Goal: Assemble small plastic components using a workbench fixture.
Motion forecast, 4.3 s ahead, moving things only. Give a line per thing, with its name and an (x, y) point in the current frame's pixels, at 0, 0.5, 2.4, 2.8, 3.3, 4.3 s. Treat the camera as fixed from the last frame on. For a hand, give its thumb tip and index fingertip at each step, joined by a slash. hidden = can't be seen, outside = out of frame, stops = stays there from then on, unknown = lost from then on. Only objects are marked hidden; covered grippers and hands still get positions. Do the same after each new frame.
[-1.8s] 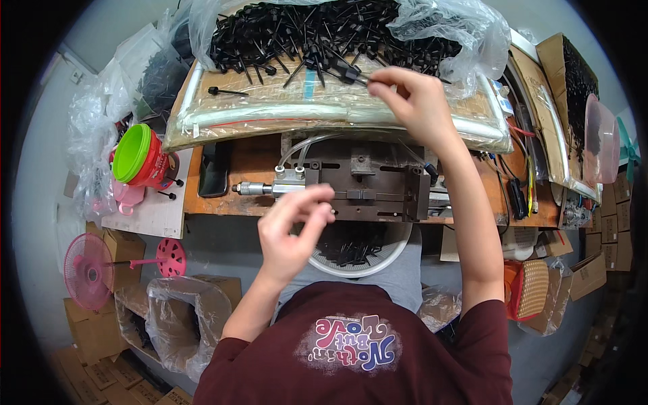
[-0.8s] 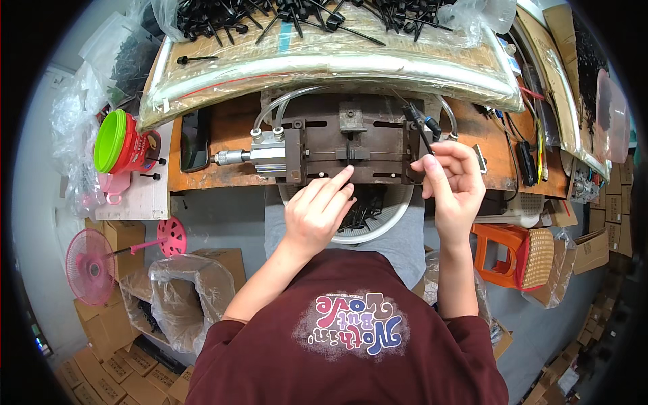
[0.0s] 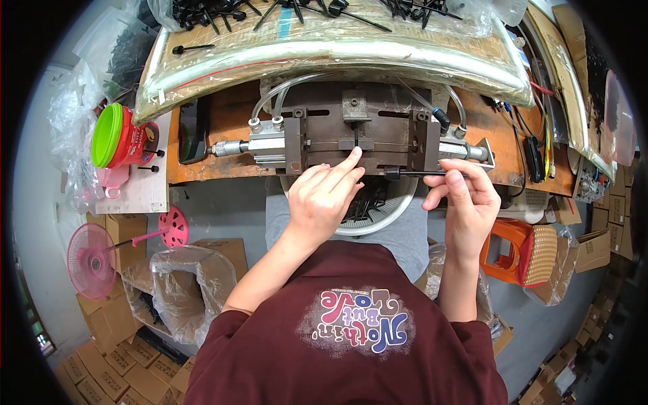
black plastic pin with round head: (413, 173) (413, 196) (392, 208) (388, 208) (386, 196) (357, 137)
left hand: (357, 185)/(357, 172) (355, 187)/(356, 172) (370, 247)/(379, 231) (369, 247)/(375, 232) (364, 243)/(371, 228) (357, 185)/(358, 173)
right hand: (448, 174)/(441, 160) (453, 161)/(424, 172) (413, 178)/(396, 180) (408, 177)/(390, 180) (391, 189)/(386, 184) (407, 165)/(401, 153)

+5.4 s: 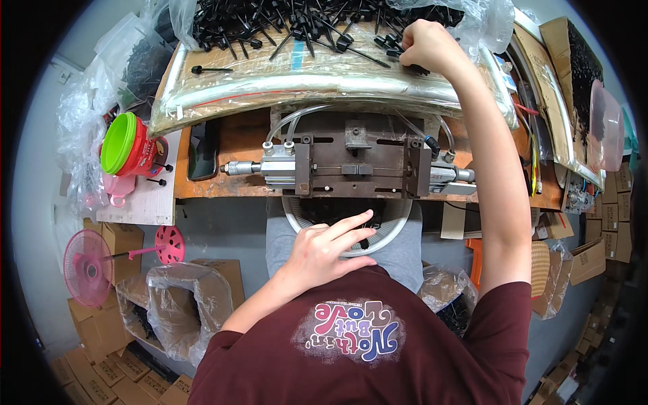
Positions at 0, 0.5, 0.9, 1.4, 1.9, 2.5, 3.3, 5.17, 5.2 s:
black plastic pin with round head: hidden (395, 53) (398, 82) (359, 186) (358, 165) (358, 175) hidden hidden hidden
black plastic pin with round head: hidden hidden (402, 85) (393, 202) (410, 207) (388, 210) (358, 164) hidden hidden
black plastic pin with round head: hidden hidden (406, 88) (395, 204) (413, 208) (395, 214) (402, 213) (356, 163) (357, 162)
left hand: (368, 260)/(367, 235) (376, 270)/(378, 224) (342, 187)/(335, 152) (358, 223)/(358, 205) (359, 208)/(359, 195) (375, 232)/(380, 201) (357, 208)/(356, 194) (370, 67)/(364, 49) (370, 65)/(364, 49)
right hand: (407, 61)/(411, 51) (399, 60)/(405, 43) (395, 82)/(390, 67) (393, 192)/(385, 172) (406, 195)/(402, 175) (393, 210)/(388, 183) (380, 215)/(398, 183) (355, 206)/(358, 198) (353, 206)/(358, 198)

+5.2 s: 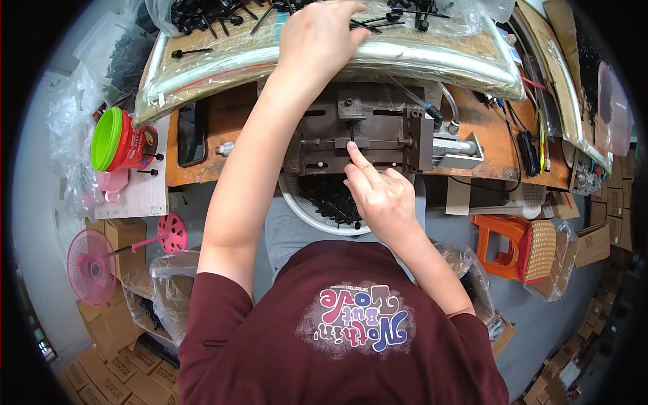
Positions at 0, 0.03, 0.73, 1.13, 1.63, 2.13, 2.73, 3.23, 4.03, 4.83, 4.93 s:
black plastic pin with round head: (362, 25) (365, 26) (354, 119) (354, 141) (355, 138) (357, 157) hidden hidden hidden hidden hidden
black plastic pin with round head: hidden hidden hidden (355, 10) (373, 82) (378, 193) (351, 149) (354, 136) (354, 156) hidden hidden
black plastic pin with round head: hidden hidden hidden hidden (387, 42) (391, 136) (428, 127) (421, 151) (395, 187) (357, 136) (356, 137)
left hand: (361, 33)/(354, 15) (362, 32)/(355, 15) (352, 166)/(356, 141) (355, 189)/(358, 173) (356, 184)/(356, 169) (370, 213)/(367, 179) (354, 197)/(355, 180) (352, 184)/(355, 170) (371, 224)/(382, 202) (354, 183)/(358, 170) (353, 185)/(357, 172)
right hand: (353, 182)/(356, 173) (351, 182)/(355, 173) (368, 28)/(370, 19) (370, 16)/(368, 10) (386, 72)/(377, 52) (383, 188)/(377, 161) (425, 143)/(432, 125) (467, 162)/(448, 128) (420, 157)/(407, 146) (437, 222)/(430, 209) (431, 219)/(425, 207)

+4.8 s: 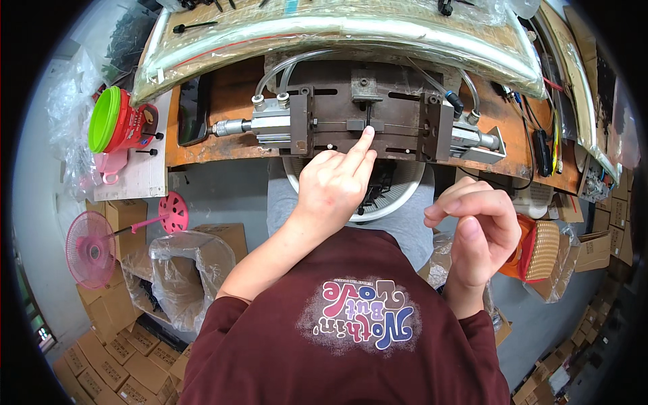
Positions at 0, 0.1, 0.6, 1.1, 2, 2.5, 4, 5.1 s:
black plastic pin with round head: (368, 119) (366, 120) (366, 116) (364, 154) hidden hidden hidden hidden
white plastic basket: (375, 186) (375, 186) (375, 186) (353, 182) (347, 187) stops
left hand: (363, 169)/(369, 155) (362, 171)/(367, 157) (363, 169)/(368, 155) (336, 223)/(338, 211) (357, 272)/(335, 268) (314, 396)/(336, 388) unknown
right hand: (456, 219)/(450, 205) (449, 215)/(443, 202) (374, 214)/(375, 211) (365, 221)/(361, 217) (360, 230)/(357, 213) (367, 227)/(364, 220) unknown

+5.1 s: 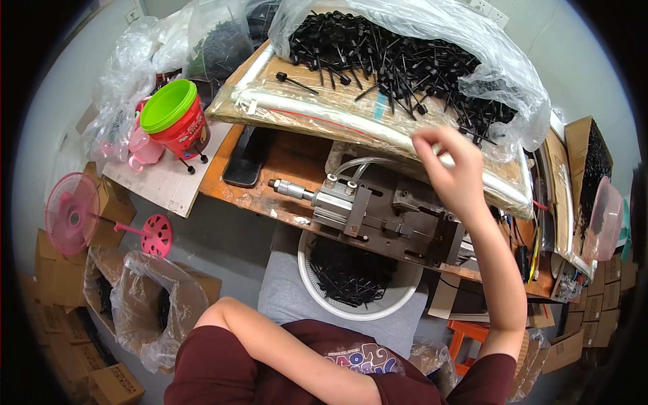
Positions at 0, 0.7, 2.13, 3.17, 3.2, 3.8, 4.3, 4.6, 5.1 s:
black plastic pin with round head: hidden hidden hidden hidden hidden hidden hidden (447, 134) (462, 131)
black plastic pin with round head: hidden hidden hidden hidden hidden hidden hidden (448, 136) (463, 132)
right hand: (420, 143)/(419, 138) (368, 89)/(393, 73) (430, 135)/(432, 111) unknown

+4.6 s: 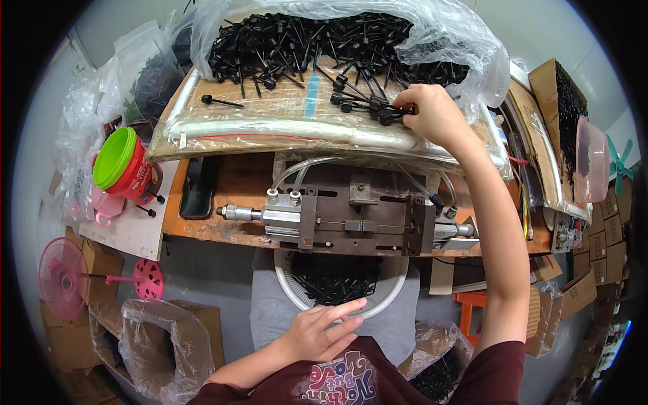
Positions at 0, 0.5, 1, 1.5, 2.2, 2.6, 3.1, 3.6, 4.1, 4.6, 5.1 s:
black plastic pin with round head: (399, 111) (413, 104) (353, 263) (358, 224) (362, 220) (361, 223) hidden hidden hidden hidden hidden
black plastic pin with round head: (401, 112) (415, 104) (359, 262) (412, 259) (412, 270) (396, 267) (366, 250) (361, 221) (361, 220) (360, 235) hidden
black plastic pin with round head: hidden (420, 105) (375, 216) (420, 217) (425, 225) (426, 235) (415, 223) (426, 258) (400, 265) (395, 261) (379, 281)
left hand: (353, 334)/(361, 316) (346, 330)/(350, 304) (342, 281)/(348, 247) (356, 274)/(358, 258) (357, 265)/(359, 253) (358, 268)/(361, 250) (365, 289)/(371, 267) (357, 266)/(362, 250) (357, 265)/(360, 250) (374, 307)/(387, 285) (360, 318)/(372, 302)
right hand: (407, 117)/(401, 105) (423, 107)/(417, 91) (372, 251)/(360, 227) (404, 244)/(403, 226) (409, 246)/(410, 232) (402, 249)/(401, 235) (403, 247)/(408, 232) (409, 256)/(419, 240) (393, 262)/(397, 262) (388, 265)/(392, 266) (389, 248)/(379, 259)

